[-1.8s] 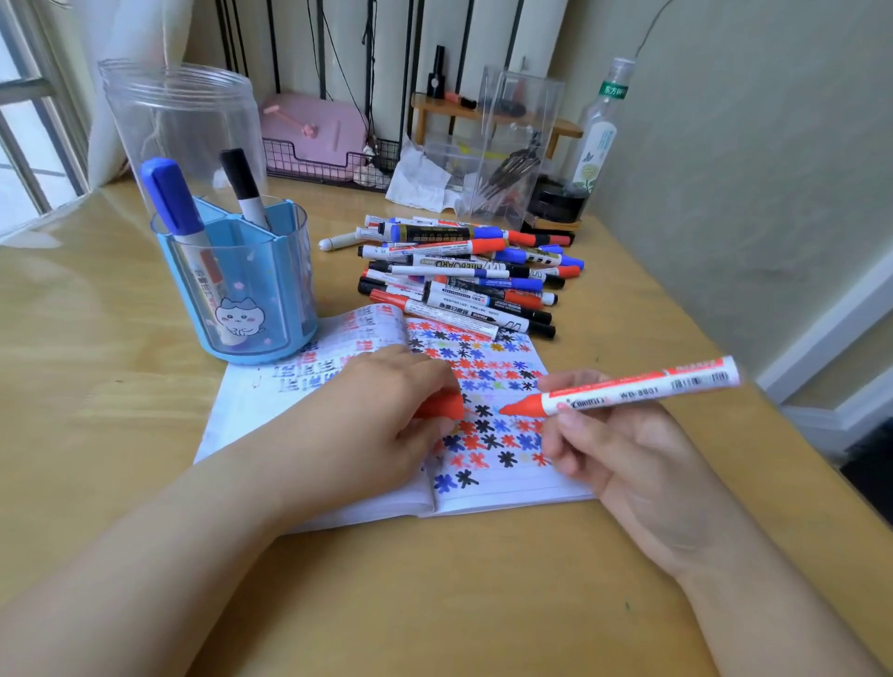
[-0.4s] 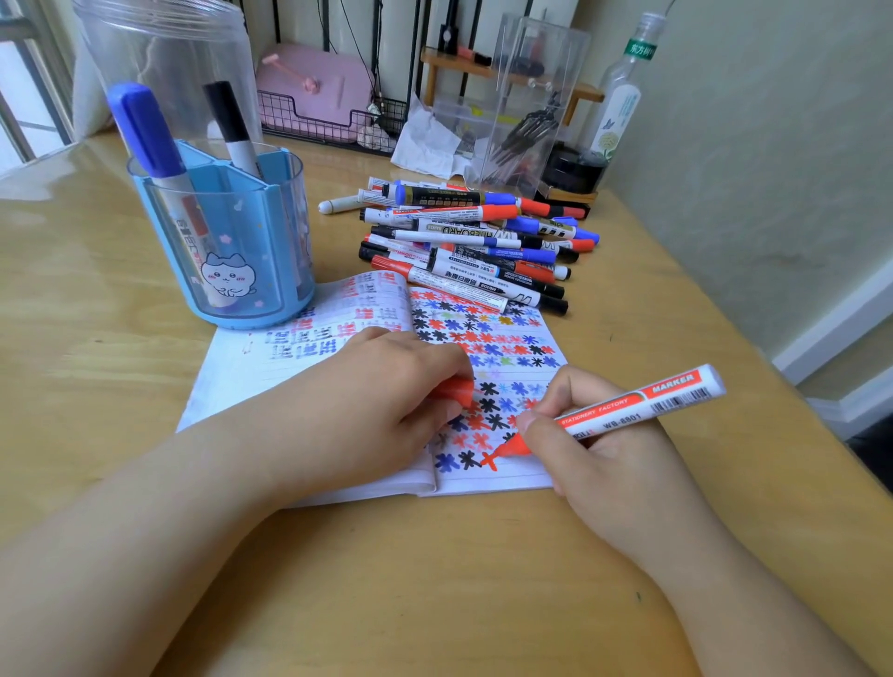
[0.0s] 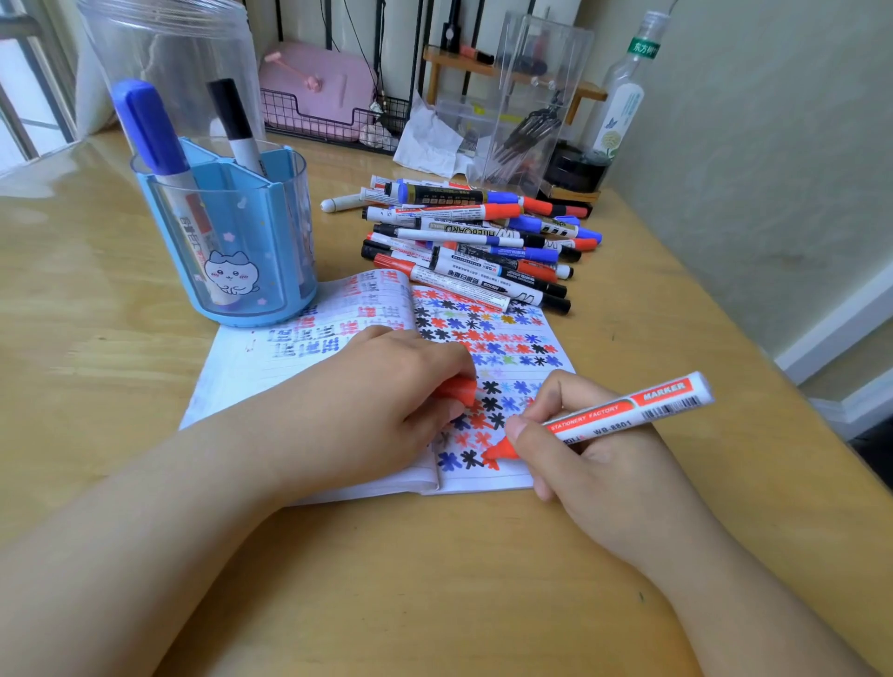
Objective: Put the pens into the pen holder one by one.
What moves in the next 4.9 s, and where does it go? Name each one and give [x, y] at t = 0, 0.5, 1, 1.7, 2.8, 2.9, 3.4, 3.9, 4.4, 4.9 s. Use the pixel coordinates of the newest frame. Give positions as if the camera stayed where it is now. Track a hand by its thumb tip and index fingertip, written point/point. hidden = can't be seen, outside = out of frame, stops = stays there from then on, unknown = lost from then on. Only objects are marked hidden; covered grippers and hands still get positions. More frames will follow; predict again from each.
red-and-white marker with MARKER label: [600, 419] [661, 395] [618, 401] [593, 354] [374, 189] [339, 147] [249, 190] stops
red marker cap: [456, 389] [464, 376] [496, 393] [503, 364] [460, 143] [428, 100] [242, 110] [229, 115] stops
white whiteboard marker with black end: [495, 281] [495, 281] [495, 281] [495, 281] [495, 281] [495, 281] [495, 281] [495, 281] [489, 274] [603, 282]
left hand: [465, 402]/[471, 389] [482, 387]/[493, 376] [520, 407]/[539, 390] [513, 370]/[480, 396] [146, 274]/[167, 190] [163, 281]/[167, 184] [192, 307]/[213, 237] [348, 286]/[358, 247] [381, 317]/[399, 295] [501, 317]/[483, 314]
right hand: [505, 420]/[535, 440] [574, 376]/[578, 390] [577, 368]/[531, 390] [570, 341]/[551, 375] [373, 171]/[373, 154] [349, 122]/[345, 103] [200, 125]/[238, 155] [482, 270]/[483, 249] [526, 288]/[529, 274] [524, 308]/[512, 308]

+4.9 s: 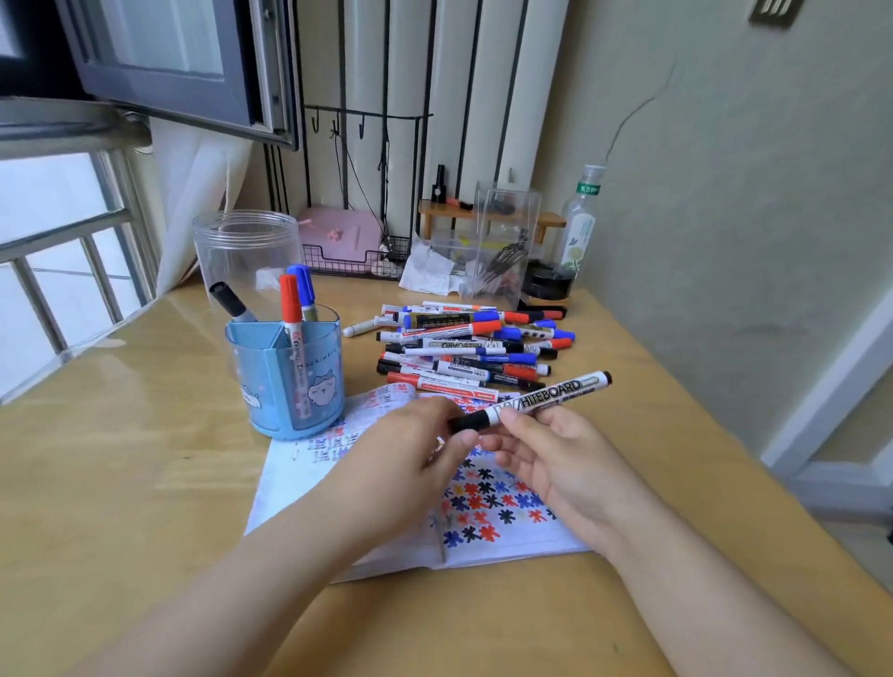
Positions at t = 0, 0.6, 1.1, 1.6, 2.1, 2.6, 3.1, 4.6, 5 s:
white whiteboard marker with black end: [537, 399] [502, 444] [503, 464] [500, 453] [497, 442] [558, 512] [577, 485] [570, 496] [591, 486]
black marker cap: [470, 422] [467, 443] [474, 454] [463, 444] [451, 433] [452, 457] [470, 468] [476, 480] [477, 479]
left hand: [478, 423]/[468, 420] [481, 438]/[474, 453] [485, 455]/[469, 467] [482, 453]/[472, 473] [455, 415]/[433, 447] [465, 458]/[463, 452] [483, 476]/[477, 470] [491, 479]/[483, 476] [495, 484]/[497, 474]
right hand: [497, 413]/[488, 414] [491, 454]/[490, 446] [474, 469]/[475, 480] [475, 477]/[493, 479] [502, 443]/[507, 487] [548, 470]/[524, 469] [552, 459]/[535, 488] [510, 501]/[547, 521] [522, 478]/[559, 496]

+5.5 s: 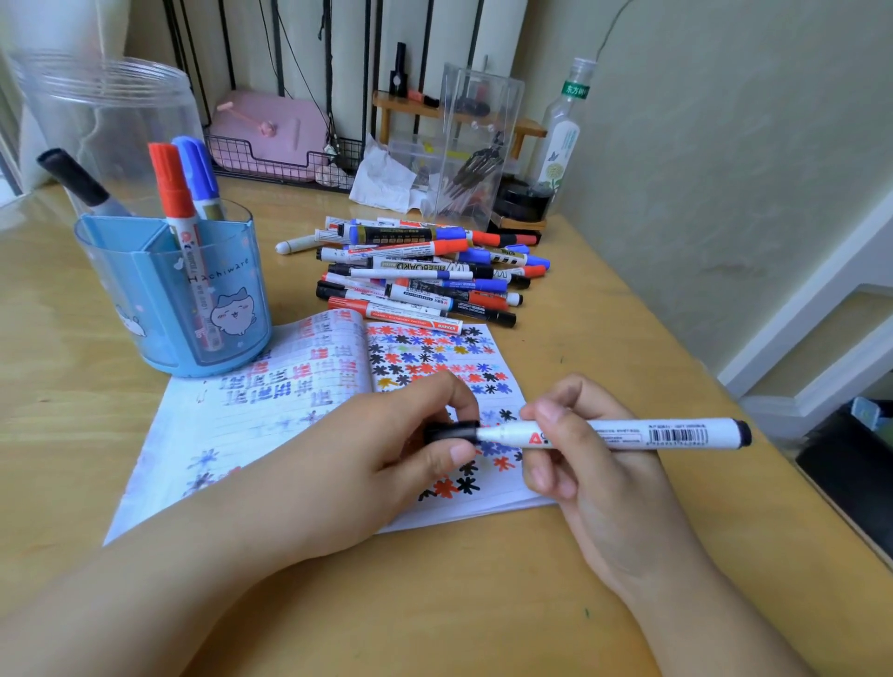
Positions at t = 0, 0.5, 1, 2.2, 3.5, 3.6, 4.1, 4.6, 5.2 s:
white whiteboard marker with black end: [607, 434] [614, 438] [492, 342] [158, 173] [88, 211] stops
black marker cap: [451, 433] [490, 463] [406, 363] [184, 118] [53, 163] stops
red-and-white whiteboard marker: [402, 315] [402, 315] [402, 315] hidden [397, 311] [407, 304] [482, 396] [466, 425] [643, 439]
red marker cap: [349, 306] [349, 306] [349, 306] hidden [353, 306] [358, 302] [427, 394] [438, 420] [453, 408]
left hand: [483, 444]/[484, 430] [515, 473]/[491, 491] [426, 350]/[410, 376] [145, 371]/[118, 248] [366, 344]/[373, 315] [359, 345]/[366, 319] [431, 403]/[408, 415] [452, 425]/[416, 440] [471, 421]/[446, 428]
right hand: [546, 415]/[544, 437] [528, 425]/[561, 460] [502, 401]/[493, 371] [123, 139]/[159, 199] [432, 320]/[445, 310] [443, 314]/[453, 305] [491, 419]/[491, 405] [452, 437]/[449, 431] [596, 388]/[578, 430]

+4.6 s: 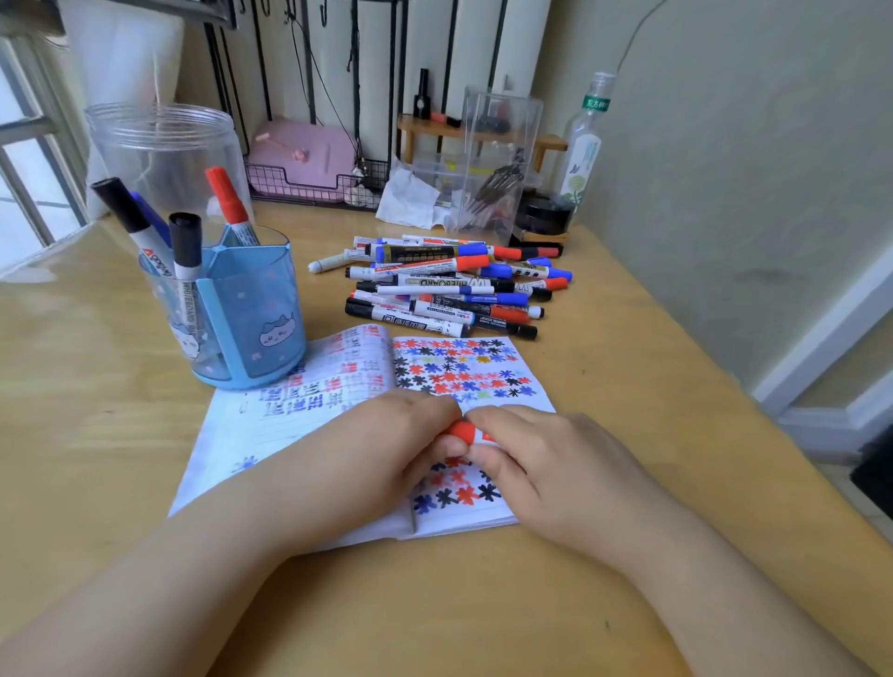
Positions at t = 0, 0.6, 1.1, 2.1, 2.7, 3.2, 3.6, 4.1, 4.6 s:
red-and-white whiteboard marker: [484, 437] [653, 450] [609, 444] [612, 456] [607, 461] [630, 454] [636, 446] [579, 401] [513, 336]
red marker cap: [460, 431] [473, 422] [462, 443] [464, 444] [464, 443] [461, 441] [471, 441] [472, 412] [422, 358]
left hand: [472, 437]/[438, 451] [488, 433]/[466, 440] [484, 452]/[470, 453] [484, 451]/[468, 451] [483, 451]/[468, 450] [488, 445]/[470, 450] [499, 449]/[488, 459] [497, 422]/[494, 437] [442, 365]/[414, 393]
right hand: [472, 448]/[469, 442] [611, 402]/[594, 443] [539, 434]/[529, 425] [527, 460]/[563, 482] [521, 464]/[558, 485] [521, 444]/[561, 471] [574, 429]/[572, 448] [554, 370]/[516, 407] [468, 303]/[491, 348]

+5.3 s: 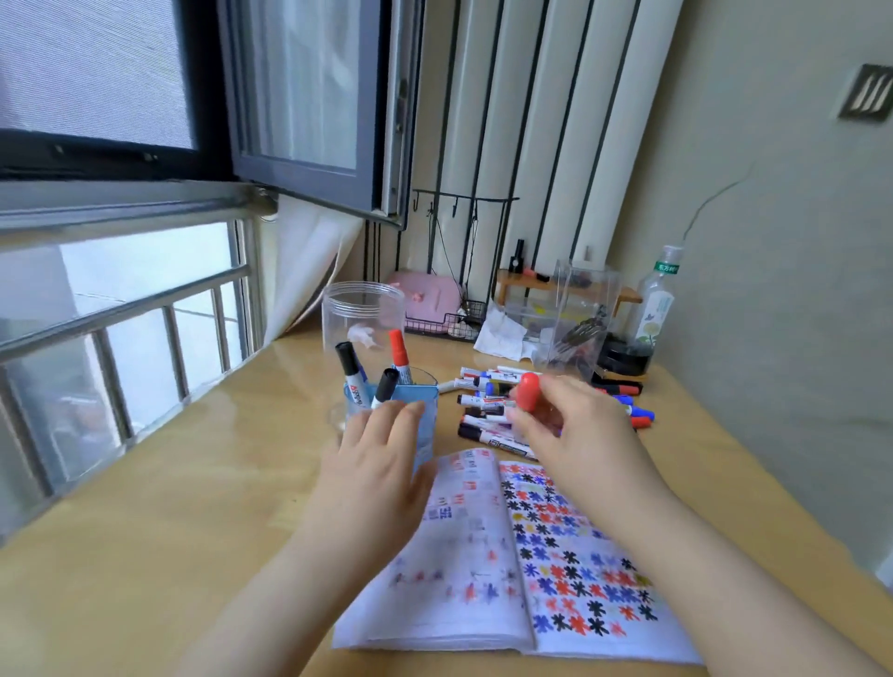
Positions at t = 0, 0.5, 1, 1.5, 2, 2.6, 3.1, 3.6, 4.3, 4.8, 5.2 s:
red-and-white whiteboard marker: [526, 405] [448, 373] [426, 395] [423, 405] stops
red marker cap: [529, 389] [486, 347] [432, 367] stops
marker with black-and-white barrel: [571, 456] [571, 456] [571, 456] [571, 456] [558, 449] [628, 506] [641, 552] [607, 563] [672, 574] [698, 576] [757, 642]
black marker cap: [612, 470] [612, 470] [612, 470] hidden hidden [560, 509] [565, 545] [571, 556] [561, 562] [566, 523] [559, 549]
left hand: [435, 460]/[418, 415] [376, 486]/[377, 418] [390, 468]/[391, 439] [530, 463]/[523, 442] [532, 494]/[529, 474] [574, 502]/[560, 509] [594, 537]/[576, 539] [602, 561]/[583, 580] [602, 566]/[597, 587] [599, 530]/[588, 558] [594, 560]/[584, 553]
right hand: [508, 404]/[508, 404] [450, 357]/[453, 369] [416, 398]/[421, 383] [591, 462]/[589, 435] [584, 452]/[583, 438] [606, 511]/[613, 540] [591, 552]/[583, 545] [594, 569]/[595, 576] [625, 613]/[622, 596] [669, 567]/[651, 592] [691, 570]/[678, 539]

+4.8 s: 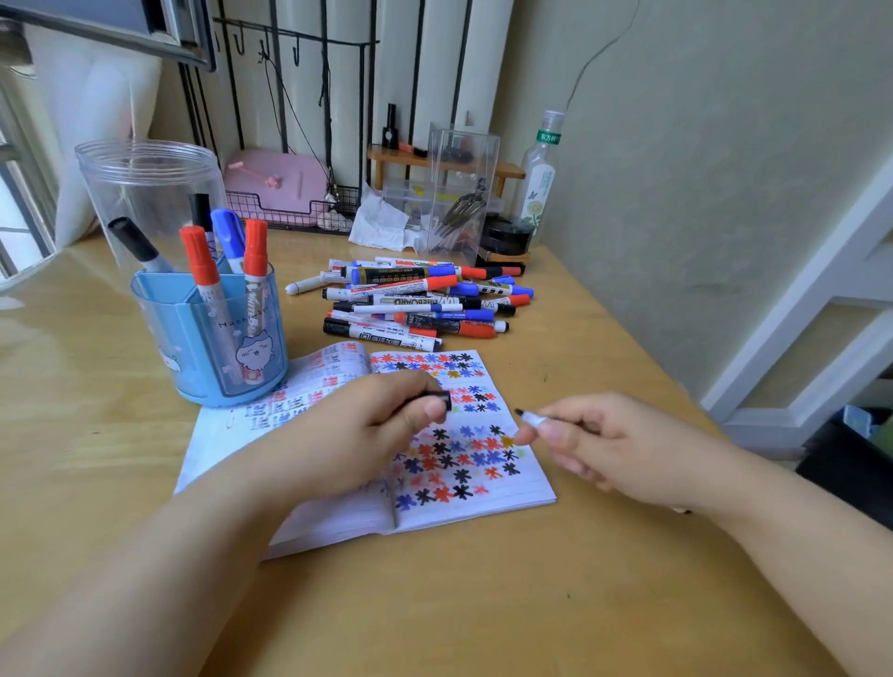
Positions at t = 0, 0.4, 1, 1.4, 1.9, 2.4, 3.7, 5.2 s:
marker with black-and-white barrel: [547, 424] [587, 472] [526, 439] [544, 436] [555, 443] [551, 443] [568, 425] hidden
black marker cap: [437, 401] [435, 428] [430, 440] [430, 441] [446, 460] [445, 460] [501, 457] hidden
left hand: [453, 399]/[445, 428] [457, 430]/[448, 425] [452, 443]/[448, 432] [449, 446]/[447, 435] [468, 468]/[473, 454] [466, 471]/[472, 459] [513, 472]/[493, 474] outside
right hand: [526, 423]/[511, 449] [545, 421]/[534, 394] [540, 450]/[511, 398] [531, 430]/[515, 412] [505, 450]/[529, 468] [507, 456]/[541, 471] [558, 418]/[573, 442] outside

